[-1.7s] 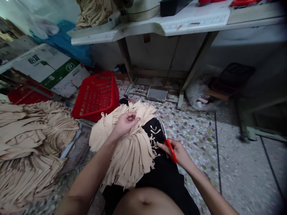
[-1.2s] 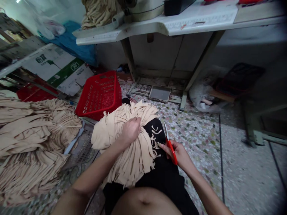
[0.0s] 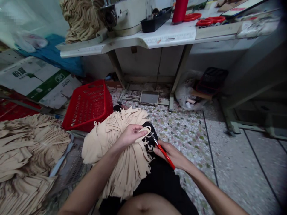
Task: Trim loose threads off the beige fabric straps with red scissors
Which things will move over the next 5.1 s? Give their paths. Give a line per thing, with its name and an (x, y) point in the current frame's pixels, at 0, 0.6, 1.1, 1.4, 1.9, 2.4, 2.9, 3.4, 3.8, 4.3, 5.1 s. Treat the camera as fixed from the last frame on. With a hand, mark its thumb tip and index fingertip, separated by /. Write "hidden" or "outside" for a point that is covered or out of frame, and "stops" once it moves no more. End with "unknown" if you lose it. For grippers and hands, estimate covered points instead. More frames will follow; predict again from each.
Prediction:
red-handled scissors: (162, 151) (160, 150) (163, 152) (163, 153) (168, 149) (163, 150) (161, 152) (159, 153) (159, 153) (160, 154) (161, 158)
beige fabric strap: (142, 133) (142, 135) (145, 138) (146, 140) (137, 146) hidden hidden hidden hidden hidden hidden
beige fabric strap: hidden hidden hidden hidden hidden (125, 129) (138, 131) (138, 137) (138, 137) (140, 138) (140, 147)
left hand: (149, 132)/(148, 132) (149, 134)/(148, 135) (153, 138)/(151, 140) (154, 141)/(153, 144) (137, 140)/(137, 141) (128, 133)/(127, 132) (141, 135)/(140, 134) (143, 139)/(144, 138) (144, 139)/(144, 140) (146, 140)/(145, 141) (146, 154)/(143, 156)
right hand: (153, 150)/(160, 153) (152, 150)/(160, 153) (154, 152)/(161, 154) (153, 153)/(163, 157) (159, 147)/(166, 155) (154, 148)/(162, 155) (151, 152)/(158, 152) (150, 155)/(158, 155) (150, 155)/(158, 156) (151, 157)/(163, 158) (152, 162)/(163, 162)

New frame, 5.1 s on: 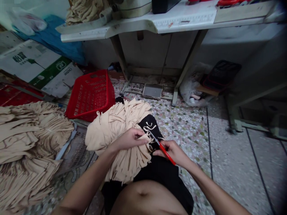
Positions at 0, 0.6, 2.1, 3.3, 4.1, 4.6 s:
red-handled scissors: (163, 149) (163, 137) (164, 114) (176, 126) (167, 146) (167, 145)
beige fabric strap: hidden hidden (143, 123) (156, 128) (151, 126) (151, 128)
left hand: (149, 145)/(146, 147) (139, 115)/(140, 114) (135, 107)/(132, 99) (160, 132)/(157, 133) (160, 128)/(158, 129) (159, 129)/(156, 132)
right hand: (154, 153)/(165, 153) (153, 137)/(162, 141) (151, 122)/(160, 122) (162, 127)/(168, 128) (159, 144)/(163, 146) (159, 145)/(169, 149)

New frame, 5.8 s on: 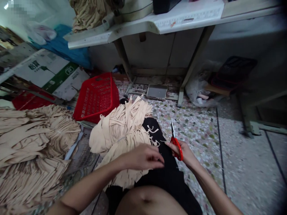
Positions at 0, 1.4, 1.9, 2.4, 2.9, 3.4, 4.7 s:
red-handled scissors: (175, 144) (175, 152) (171, 149) (174, 150) (173, 152) (175, 154) (178, 150)
beige fabric strap: hidden (155, 128) (153, 131) (155, 132) (156, 134) (156, 133) (159, 145)
left hand: (161, 163)/(162, 162) (160, 132)/(159, 131) (159, 134)/(158, 134) (161, 135)/(160, 136) (160, 138)/(159, 137) (161, 136)/(161, 135) (164, 152)/(160, 152)
right hand: (167, 142)/(173, 149) (166, 151)/(172, 154) (163, 150)/(171, 152) (164, 150)/(169, 152) (164, 152)/(173, 156) (166, 154)/(173, 158) (167, 148)/(175, 156)

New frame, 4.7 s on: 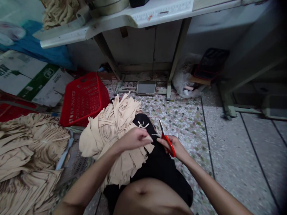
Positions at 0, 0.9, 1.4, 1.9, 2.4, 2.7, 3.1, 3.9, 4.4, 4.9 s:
red-handled scissors: (166, 140) (158, 134) (157, 133) (158, 134) (159, 126) (156, 117) (160, 119) (155, 129) stops
beige fabric strap: hidden hidden hidden (133, 117) (140, 121) (142, 123) (137, 122) (137, 119) (138, 120) (139, 121)
left hand: (152, 145)/(150, 145) (116, 115)/(117, 113) (126, 112)/(126, 110) (131, 120)/(130, 116) (139, 124)/(137, 123) (143, 126)/(142, 122) (141, 122)/(142, 121) (143, 120)/(144, 119) (144, 120)/(145, 119) (145, 121)/(145, 121)
right hand: (156, 140)/(164, 146) (149, 135)/(157, 139) (148, 133)/(156, 137) (150, 134)/(157, 138) (147, 130)/(156, 130) (143, 118)/(150, 116) (147, 120)/(153, 121) (149, 132)/(157, 131) (149, 131)/(159, 132) (150, 131)/(158, 129)

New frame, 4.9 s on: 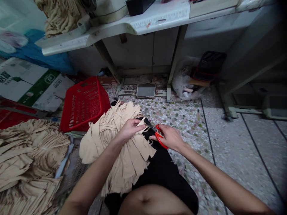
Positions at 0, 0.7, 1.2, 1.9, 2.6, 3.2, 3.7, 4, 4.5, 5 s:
red-handled scissors: (158, 133) (158, 135) (157, 135) (162, 136) (158, 136) (155, 132) (161, 137) (159, 135) (166, 128) (164, 127)
beige fabric strap: (141, 125) (142, 126) (144, 127) (149, 149) hidden hidden hidden hidden hidden hidden
beige fabric strap: hidden hidden hidden hidden hidden hidden (136, 120) (145, 145) (145, 129) (147, 133)
left hand: (147, 126)/(147, 125) (148, 127)/(148, 127) (150, 129)/(150, 129) (153, 156)/(152, 156) (122, 119)/(120, 119) (129, 118)/(128, 118) (135, 128)/(134, 128) (145, 150)/(147, 147) (147, 136)/(148, 128) (151, 136)/(149, 137)
right hand: (153, 135)/(160, 133) (152, 137)/(161, 138) (151, 137)/(161, 139) (154, 139)/(163, 140) (150, 138)/(158, 139) (147, 136)/(155, 136) (152, 139)/(160, 141) (149, 139)/(156, 139) (158, 125)/(159, 131) (151, 127)/(159, 128)

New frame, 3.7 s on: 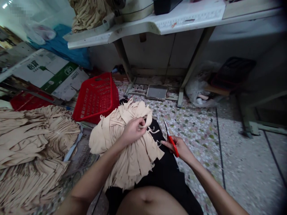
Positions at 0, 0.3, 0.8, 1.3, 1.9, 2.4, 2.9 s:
red-handled scissors: (171, 142) (170, 138) (179, 132) (179, 131) (171, 150) stops
beige fabric strap: (148, 119) (154, 147) (157, 130) (159, 134) (152, 129) (154, 130) (156, 131)
left hand: (145, 128)/(145, 127) (153, 152)/(156, 149) (160, 137)/(161, 129) (163, 138)/(160, 139) (157, 132)/(157, 132) (159, 133)/(157, 134) (162, 134)/(160, 135)
right hand: (162, 141)/(169, 145) (159, 141)/(166, 142) (171, 128)/(170, 135) (165, 129)/(172, 132) (163, 150)/(170, 153) (163, 150)/(174, 153) (163, 150)/(173, 152)

